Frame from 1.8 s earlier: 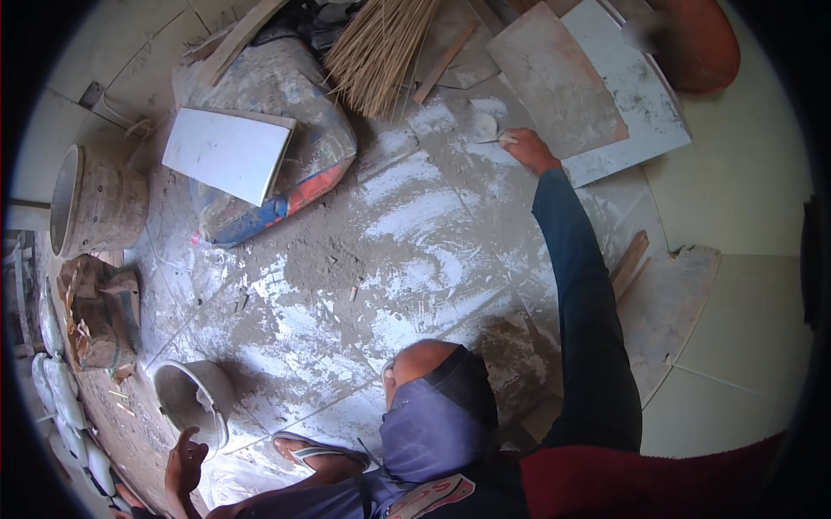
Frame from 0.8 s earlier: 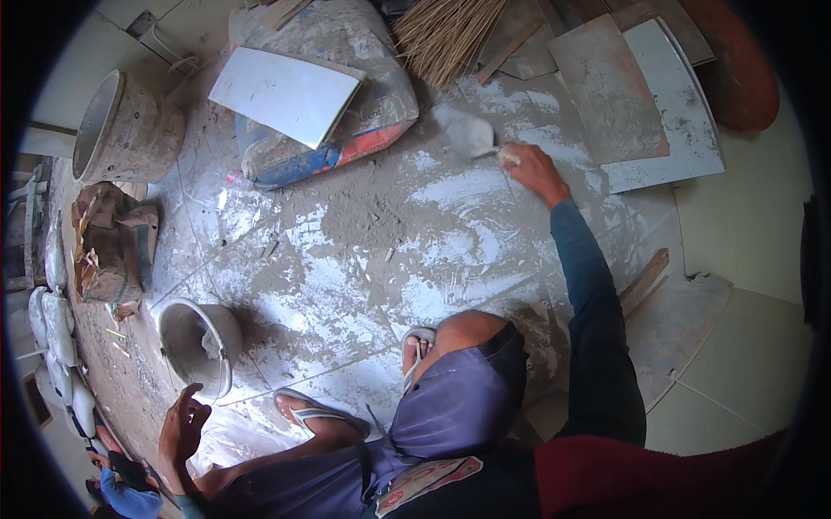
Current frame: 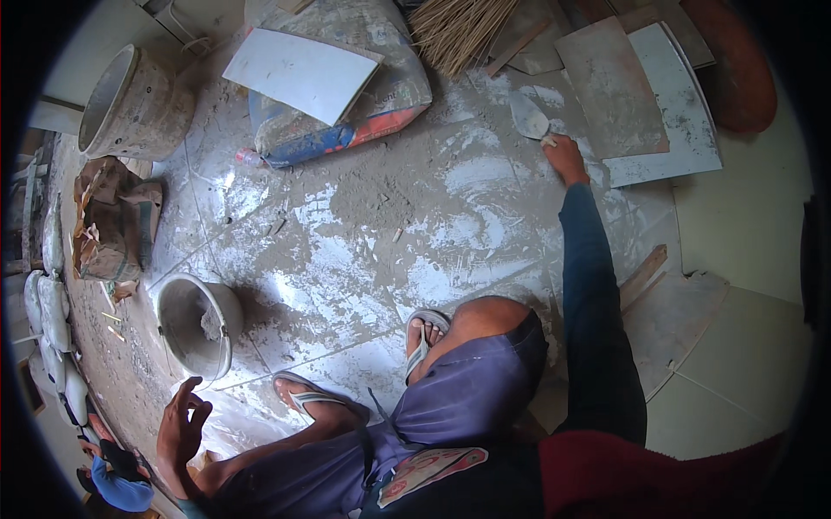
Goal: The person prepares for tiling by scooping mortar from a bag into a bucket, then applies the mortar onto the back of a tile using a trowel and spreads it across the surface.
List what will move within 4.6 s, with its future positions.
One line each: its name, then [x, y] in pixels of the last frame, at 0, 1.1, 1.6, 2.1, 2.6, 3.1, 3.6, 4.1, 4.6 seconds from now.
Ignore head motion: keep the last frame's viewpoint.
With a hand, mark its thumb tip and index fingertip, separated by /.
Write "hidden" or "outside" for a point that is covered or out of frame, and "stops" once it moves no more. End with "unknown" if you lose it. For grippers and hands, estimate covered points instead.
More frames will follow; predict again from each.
metal trowel with wooden handle: [536, 127] [583, 176] [461, 205] [582, 217] [604, 260] [531, 248] [471, 239] [547, 309] [562, 354]
left hand: [207, 410]/[197, 383] [195, 397]/[192, 370] [197, 370]/[195, 341] [197, 368]/[195, 338] [198, 359]/[196, 328] [212, 327]/[217, 296] [233, 298]/[240, 272] [227, 316]/[231, 288] [224, 322]/[228, 292]
right hand: [540, 145]/[542, 138] [579, 201]/[584, 191] [494, 235]/[493, 214] [585, 240]/[588, 230] [598, 273]/[602, 267] [529, 283]/[534, 273] [480, 277]/[483, 273] [534, 326]/[536, 324] [561, 357]/[551, 358]

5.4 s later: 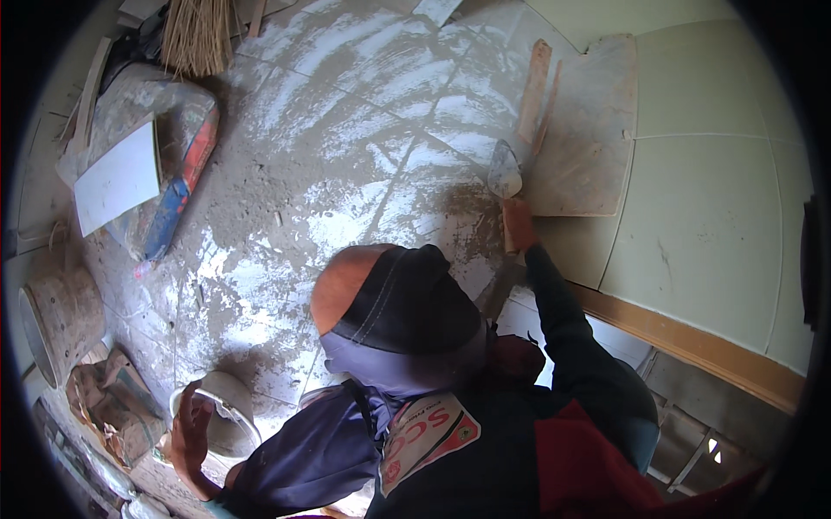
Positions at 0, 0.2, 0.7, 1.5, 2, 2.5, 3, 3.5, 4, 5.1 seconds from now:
metal trowel with wooden handle: [506, 186] [409, 172] [495, 221] [384, 133] [435, 59] [402, 62] [383, 25] [302, 54] [305, 66] [305, 66]
thin flat wooden stick: [258, 16] [258, 16] [258, 16] [258, 16] [258, 16] [258, 16] [258, 16] [258, 16] outside [459, 40]
left hand: [207, 404]/[197, 383] [207, 392]/[197, 369] [220, 424]/[208, 400] [211, 413]/[201, 393] [219, 422]/[208, 408] [199, 420]/[183, 400] [144, 358]/[135, 338] [145, 324]/[133, 300] [207, 340]/[192, 321] [186, 324]/[181, 303]
right hand: [496, 197]/[492, 205] [416, 203]/[415, 199] [485, 239]/[489, 243] [397, 137]/[405, 147] [441, 68]/[444, 81] [406, 73]/[410, 84] [402, 43]/[415, 36] [327, 65]/[335, 70] [249, 43]/[264, 39] [494, 110]/[504, 107]

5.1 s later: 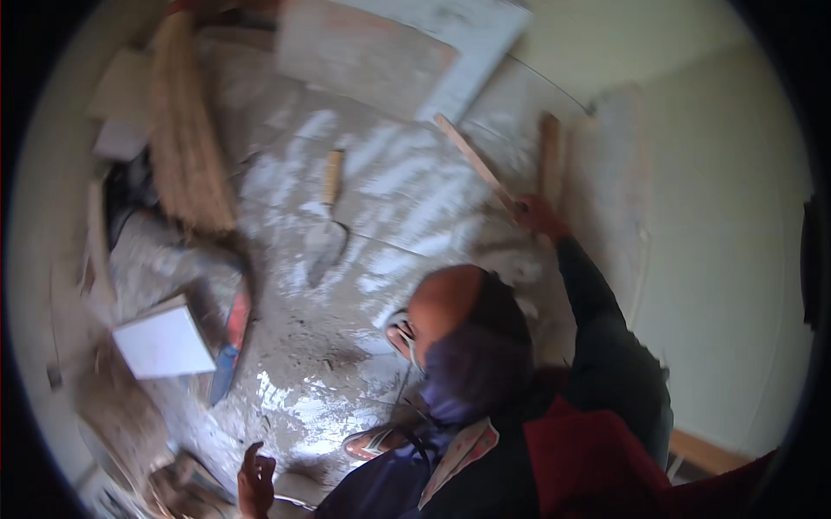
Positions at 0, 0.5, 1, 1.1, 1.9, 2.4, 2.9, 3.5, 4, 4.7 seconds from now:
metal trowel with wooden handle: [327, 223] [327, 223] [327, 223] [322, 228] [267, 116] [270, 101] [327, 131] [299, 162] [260, 238] [309, 273]
thin flat wooden stick: [478, 165] [560, 198] [553, 164] stops
left hand: [269, 461]/[260, 443] [262, 457]/[253, 439] [273, 459]/[260, 444] [277, 467]/[263, 453] [298, 495]/[285, 487] [295, 494]/[281, 486] [302, 505]/[286, 496] [303, 510]/[285, 500] [300, 504]/[281, 494] [289, 495]/[271, 481]
right hand: [516, 217]/[525, 211] [551, 224]/[563, 221] [339, 197]/[319, 190] [344, 199]/[328, 189] [310, 108]/[315, 103] [310, 97]/[316, 94] [366, 128]/[369, 120] [336, 149]/[338, 143] [295, 210]/[286, 201] [346, 253]/[342, 245]

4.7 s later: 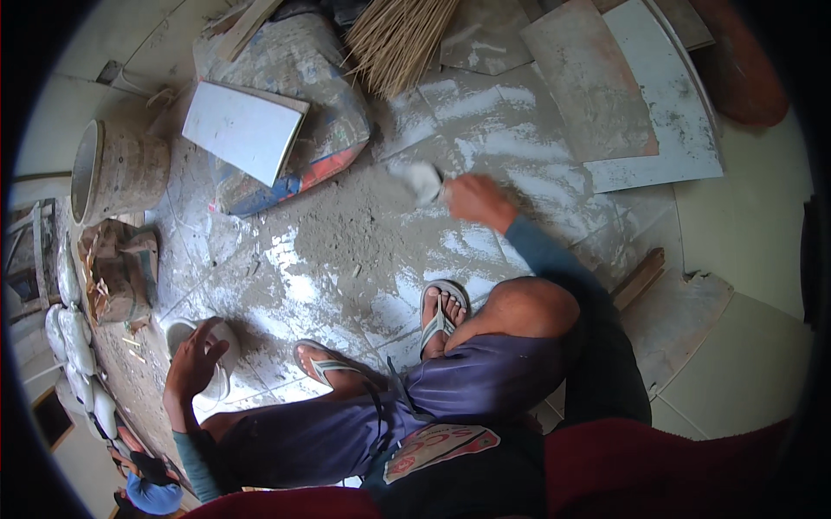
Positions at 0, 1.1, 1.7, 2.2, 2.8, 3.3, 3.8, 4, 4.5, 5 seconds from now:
metal trowel with wooden handle: [431, 186] [449, 195] [587, 222] [584, 213] [580, 198] [606, 212] [592, 200] [588, 188] [582, 163] [568, 122]
dusty grey-brown tile with reddish edge: [592, 82] [592, 82] [592, 82] [592, 82] [592, 82] [592, 82] [592, 82] [586, 68] [577, 49] [560, 17]
left hand: [223, 347]/[217, 321] [222, 318]/[220, 292] [217, 326]/[215, 303] [217, 323]/[214, 301] [215, 330]/[212, 306] [217, 321]/[214, 299] [225, 311]/[223, 286] stops
right hand: [453, 200]/[454, 192] [468, 226]/[471, 217] [587, 240]/[589, 251] [585, 229]/[587, 240] [581, 214]/[586, 220] [595, 233]/[602, 237] [580, 215]/[581, 220] [574, 203]/[577, 209] [568, 177]/[572, 183] [557, 136]/[563, 141]

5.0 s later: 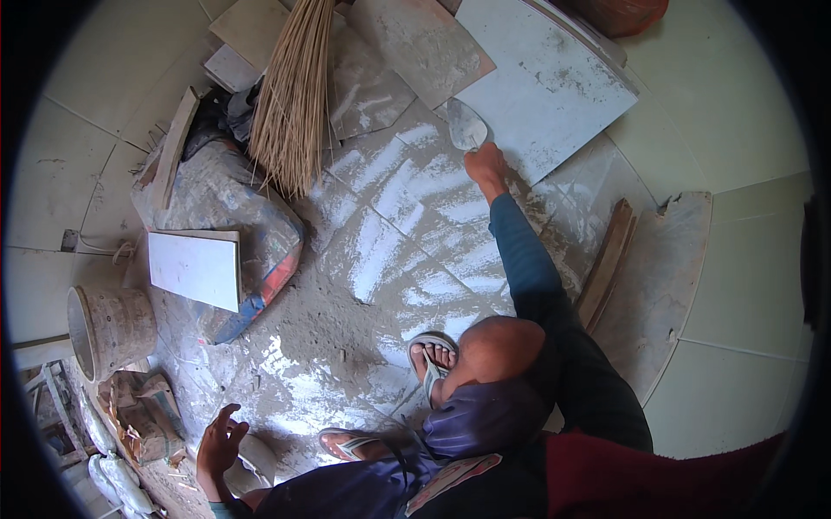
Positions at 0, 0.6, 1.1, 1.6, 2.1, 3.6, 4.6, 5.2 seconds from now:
metal trowel with wooden handle: [471, 136] [483, 133] [489, 133] [511, 132] [507, 164] [566, 220] [598, 238] [556, 236]
dusty grey-brown tile with reddish edge: [419, 42] [419, 62] stops
left hand: [244, 428]/[236, 408] [245, 437]/[234, 418] [243, 437]/[233, 418] [240, 443]/[230, 423] [239, 440]/[231, 420] [229, 435]/[226, 414] [228, 427]/[223, 410] [228, 410]/[224, 390]
right hand: [468, 154]/[477, 155] [489, 150]/[492, 145] [495, 158]/[501, 149] [519, 161]/[521, 154] [517, 186]/[522, 179] [568, 244]/[575, 238] [596, 254]/[600, 251] [556, 259]/[560, 258]

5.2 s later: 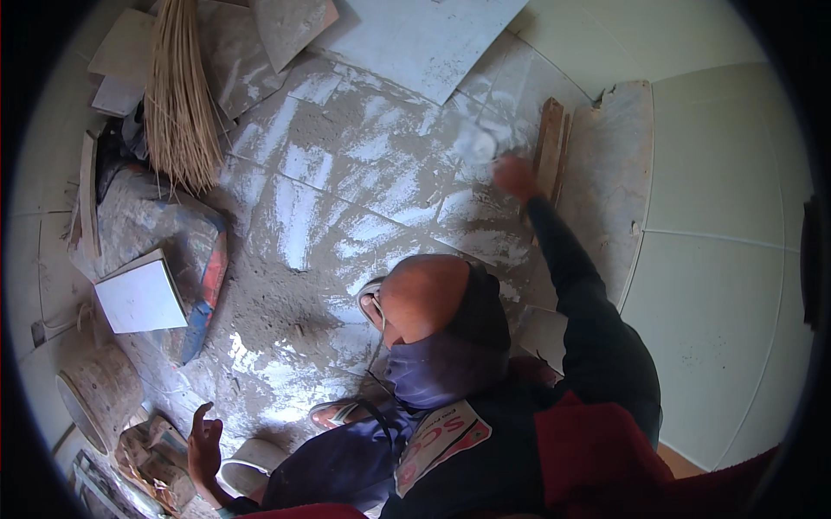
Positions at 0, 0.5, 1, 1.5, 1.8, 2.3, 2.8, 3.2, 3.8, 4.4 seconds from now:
metal trowel with wooden handle: [486, 148] [453, 120] [341, 112] [350, 54] [348, 52] [332, 104] [390, 91] [302, 240] [356, 214] [339, 211]
left hand: [216, 425]/[206, 407] [222, 442]/[209, 424] [232, 450]/[218, 435] [245, 464]/[230, 449] [247, 465]/[232, 451] [245, 467]/[230, 452] [247, 469]/[230, 452] [233, 447]/[219, 430] [224, 433]/[211, 414] [223, 431]/[211, 411]
right hand: [492, 171]/[496, 169] [460, 133]/[466, 131] [369, 107]/[369, 97] [364, 79]/[366, 68] [361, 75]/[363, 63] [351, 109]/[355, 107] [405, 101]/[407, 96] [334, 234]/[332, 228] [389, 215]/[391, 213] [374, 208]/[370, 202]

